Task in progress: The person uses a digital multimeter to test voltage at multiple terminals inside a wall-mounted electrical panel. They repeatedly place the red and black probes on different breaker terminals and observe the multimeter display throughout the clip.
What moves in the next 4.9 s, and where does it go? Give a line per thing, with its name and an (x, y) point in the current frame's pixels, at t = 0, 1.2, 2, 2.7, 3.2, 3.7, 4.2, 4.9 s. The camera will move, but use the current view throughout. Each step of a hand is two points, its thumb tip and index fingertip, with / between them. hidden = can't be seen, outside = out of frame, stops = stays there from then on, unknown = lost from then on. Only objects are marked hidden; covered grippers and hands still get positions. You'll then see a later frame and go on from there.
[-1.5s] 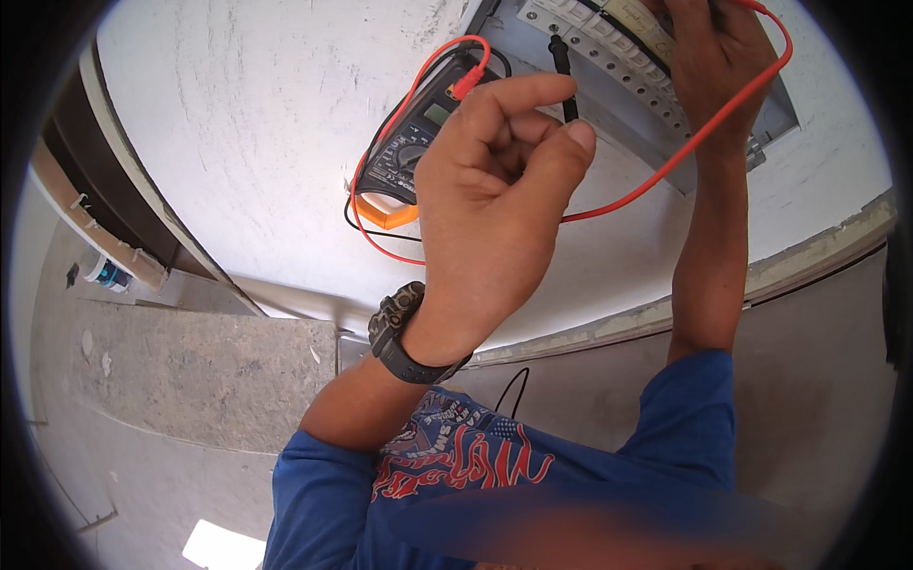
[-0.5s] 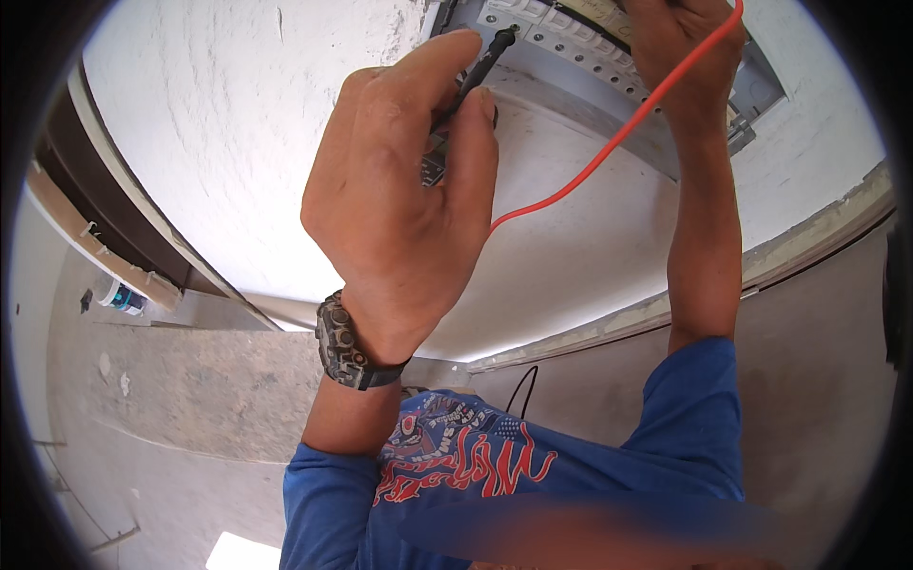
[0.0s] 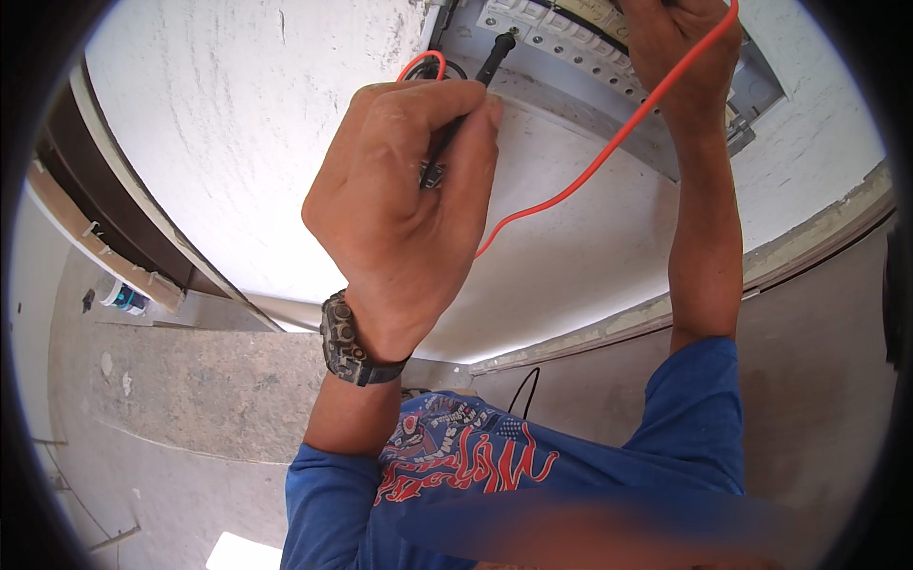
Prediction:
black multimeter probe: (482, 78) (496, 76) (529, 89) (560, 81) (568, 84) (569, 108) (565, 103) (568, 97)
red multimeter probe: hidden outside (652, 7) (666, 3) (667, 2) (680, 27) (671, 27) (672, 25)
left hand: (484, 114)/(470, 98) (501, 119)/(490, 88) (524, 148)/(524, 118) (570, 143)/(579, 114) (580, 145)/(590, 115) (570, 168)/(576, 146) (566, 162)/(571, 141) (570, 153)/(581, 130)
right hand: outside outside outside outside outside (652, 10)/outside stops

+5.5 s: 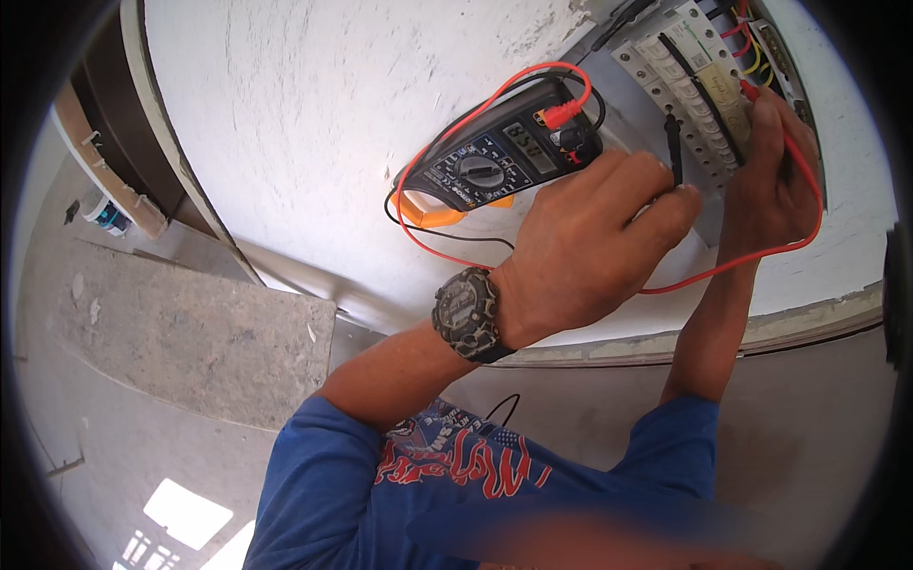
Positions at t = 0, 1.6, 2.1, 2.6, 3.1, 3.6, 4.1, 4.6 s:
black multimeter probe: (675, 155) (662, 170) (669, 165) (682, 169) (683, 169) (676, 170) (666, 167) (665, 164)
red multimeter probe: (773, 118) (761, 148) (761, 145) (774, 140) (777, 141) (767, 150) (759, 148) (773, 166)
left hand: (655, 210)/(687, 200) (636, 215)/(666, 205) (644, 209)/(673, 197) (661, 218)/(692, 208) (658, 221)/(692, 212) (653, 223)/(685, 213) (637, 227)/(675, 206) (637, 220)/(674, 202)
right hand: (758, 100)/(758, 90) (746, 125)/(752, 118) (741, 120)/(749, 112) (762, 123)/(761, 108) (762, 122)/(763, 109) (746, 127)/(754, 116) (739, 122)/(749, 112) (758, 140)/(766, 129)

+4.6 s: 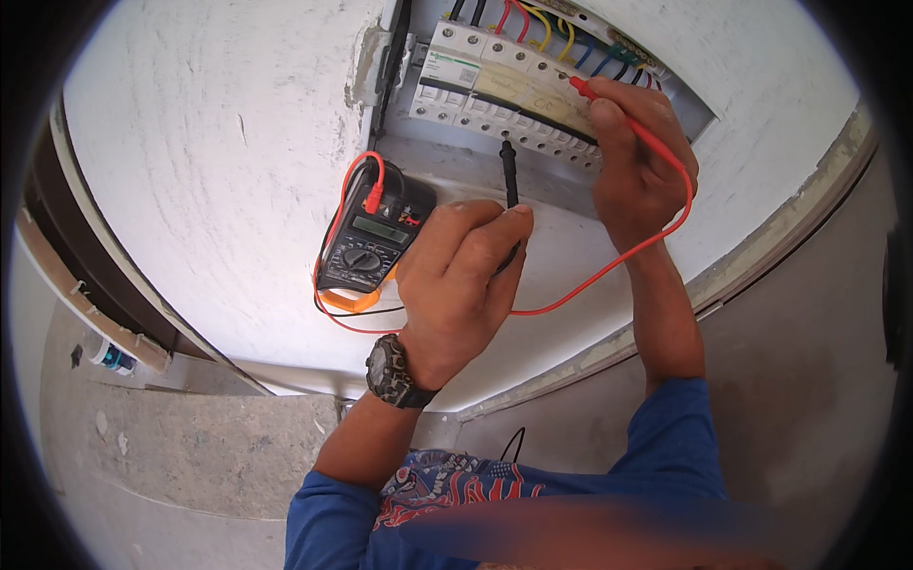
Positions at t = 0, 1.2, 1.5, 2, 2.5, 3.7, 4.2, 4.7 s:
black multimeter probe: (511, 180) (534, 186) (543, 182) (542, 180) (537, 183) (545, 198) (547, 191) (553, 188)
red multimeter probe: (619, 115) (615, 113) (628, 103) (629, 100) (618, 104) (626, 128) (625, 121) (639, 113)
left hand: (514, 240)/(524, 211) (530, 243)/(553, 220) (543, 234)/(563, 213) (541, 238)/(563, 213) (541, 233)/(557, 218) (540, 252)/(559, 235) (545, 243)/(565, 226) (550, 242)/(572, 221)
right hand: (591, 101)/(593, 85) (586, 93)/(591, 85) (604, 88)/(601, 74) (606, 88)/(603, 74) (596, 93)/(594, 80) (598, 112)/(604, 101) (601, 107)/(600, 95) (618, 97)/(615, 86)

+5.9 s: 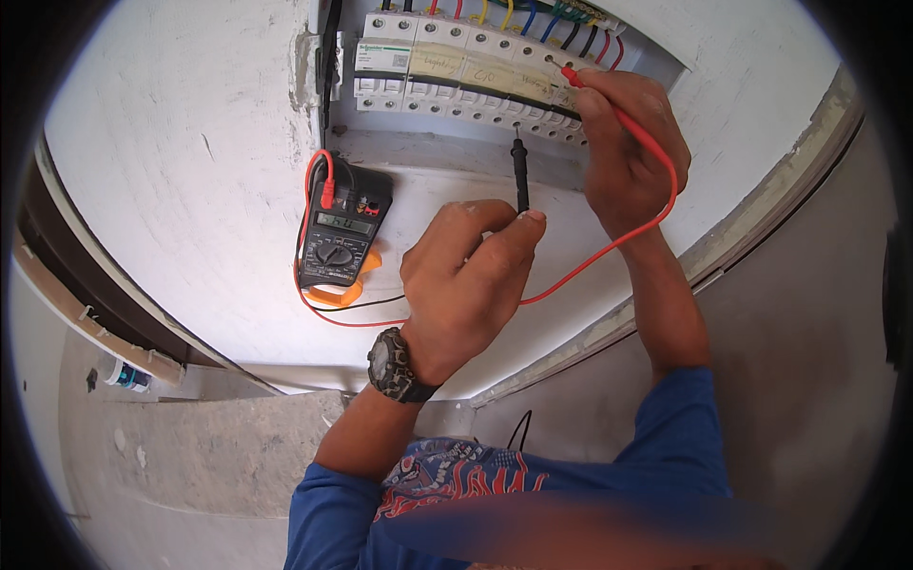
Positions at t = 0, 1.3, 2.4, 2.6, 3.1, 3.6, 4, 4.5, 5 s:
black multimeter probe: (521, 180) (530, 164) (553, 191) (545, 187) (545, 183) (533, 179) (536, 173) (545, 165) (540, 181)
red multimeter probe: (611, 108) (616, 86) (645, 123) (635, 128) (628, 122) (613, 112) (616, 102) (626, 86) (637, 106)
left hand: (520, 239)/(539, 218) (533, 220)/(552, 198) (550, 244)/(573, 232) (536, 246)/(564, 227) (539, 236)/(561, 221) (528, 231)/(549, 215) (536, 224)/(558, 207) (548, 226)/(569, 206) (538, 236)/(560, 221)
right hand: (582, 90)/(584, 78) (588, 70)/(584, 56) (622, 115)/(623, 97) (609, 114)/(614, 98) (596, 103)/(604, 90) (587, 93)/(589, 80) (593, 87)/(593, 73) (604, 80)/(602, 68) (613, 94)/(610, 78)

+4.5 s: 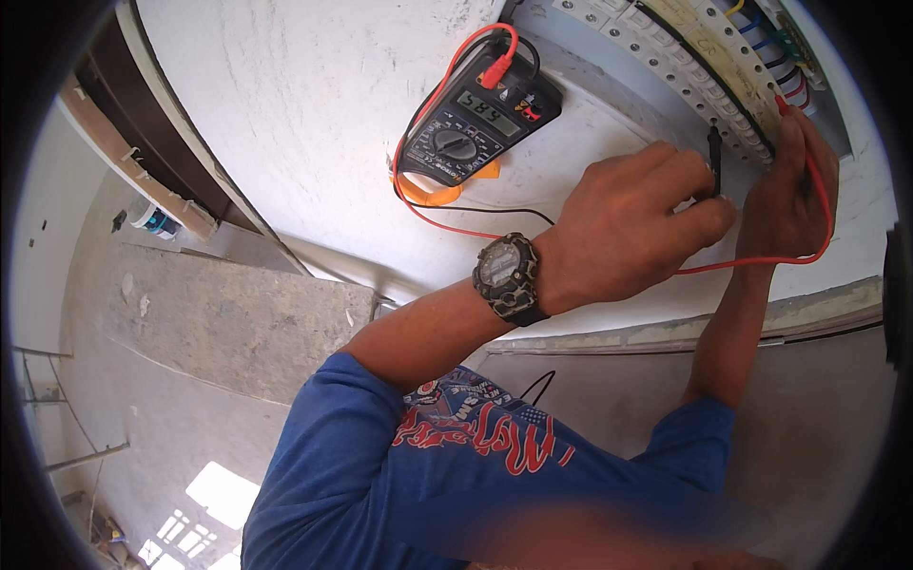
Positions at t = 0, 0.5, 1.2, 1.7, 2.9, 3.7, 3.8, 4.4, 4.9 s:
black multimeter probe: (715, 162) (705, 175) (708, 180) (715, 176) (718, 194) (712, 182) stops
red multimeter probe: (799, 137) (806, 161) (795, 162) (801, 156) (806, 188) (795, 170) (795, 170) (808, 160) (807, 177)
left hand: (689, 220)/(724, 213) (676, 223)/(715, 223) (680, 224)/(710, 226) (685, 222)/(721, 222) (686, 241)/(723, 240) (677, 230)/(722, 227) (676, 231)/(722, 227) (694, 235)/(728, 232) (689, 228)/(727, 231)
right hand: (783, 119)/(784, 108) (791, 138)/(793, 123) (783, 134)/(789, 123) (785, 126)/(789, 118) (791, 155)/(802, 151) (781, 134)/(791, 134) (780, 133)/(790, 132) (792, 131)/(796, 124) (793, 142)/(797, 136)

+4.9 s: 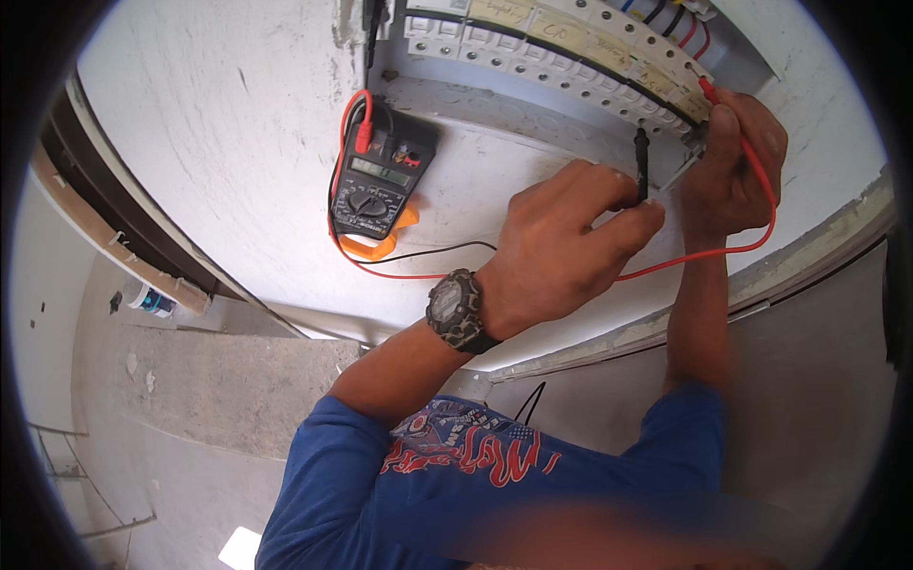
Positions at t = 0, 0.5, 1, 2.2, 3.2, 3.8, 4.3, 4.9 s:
black multimeter probe: (642, 168) (645, 180) (651, 187) (666, 169) (655, 176) (620, 195) (490, 260) (289, 337)
red multimeter probe: (736, 130) (741, 143) (732, 135) (740, 119) (721, 136) (728, 153) (669, 288) (540, 460)
left hand: (625, 222)/(658, 214) (622, 235)/(659, 225) (625, 234)/(666, 230) (657, 245)/(670, 232) (632, 228)/(667, 220) (593, 237)/(622, 231) (452, 298)/(435, 301) (269, 390)/(248, 383)
right hand: (712, 99)/(715, 91) (721, 108)/(729, 107) (713, 99)/(718, 98) (728, 102)/(717, 92) (701, 101)/(711, 100) (708, 121)/(722, 116) (627, 309)/(655, 284) outside

